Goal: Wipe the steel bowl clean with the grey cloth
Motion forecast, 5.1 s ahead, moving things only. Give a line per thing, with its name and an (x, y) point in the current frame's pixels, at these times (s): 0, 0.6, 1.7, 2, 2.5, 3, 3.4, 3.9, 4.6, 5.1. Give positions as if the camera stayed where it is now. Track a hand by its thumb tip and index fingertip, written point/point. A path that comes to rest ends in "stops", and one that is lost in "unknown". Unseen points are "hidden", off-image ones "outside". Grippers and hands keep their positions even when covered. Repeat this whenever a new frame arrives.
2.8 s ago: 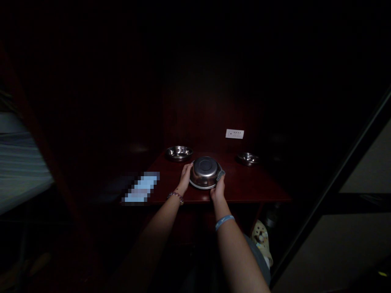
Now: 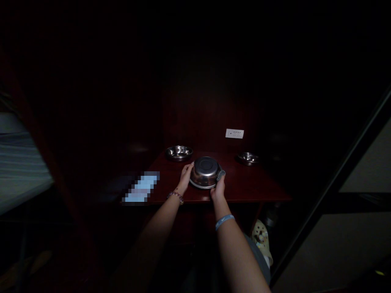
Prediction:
left hand: (193, 164)/(194, 166) (193, 164)/(194, 166) (192, 164)/(193, 165) (190, 164)/(193, 164) (192, 164)/(193, 165) (192, 164)/(193, 165) (192, 164)/(194, 165) (184, 163)/(187, 163) (189, 165)/(190, 168) (189, 165)/(190, 167)

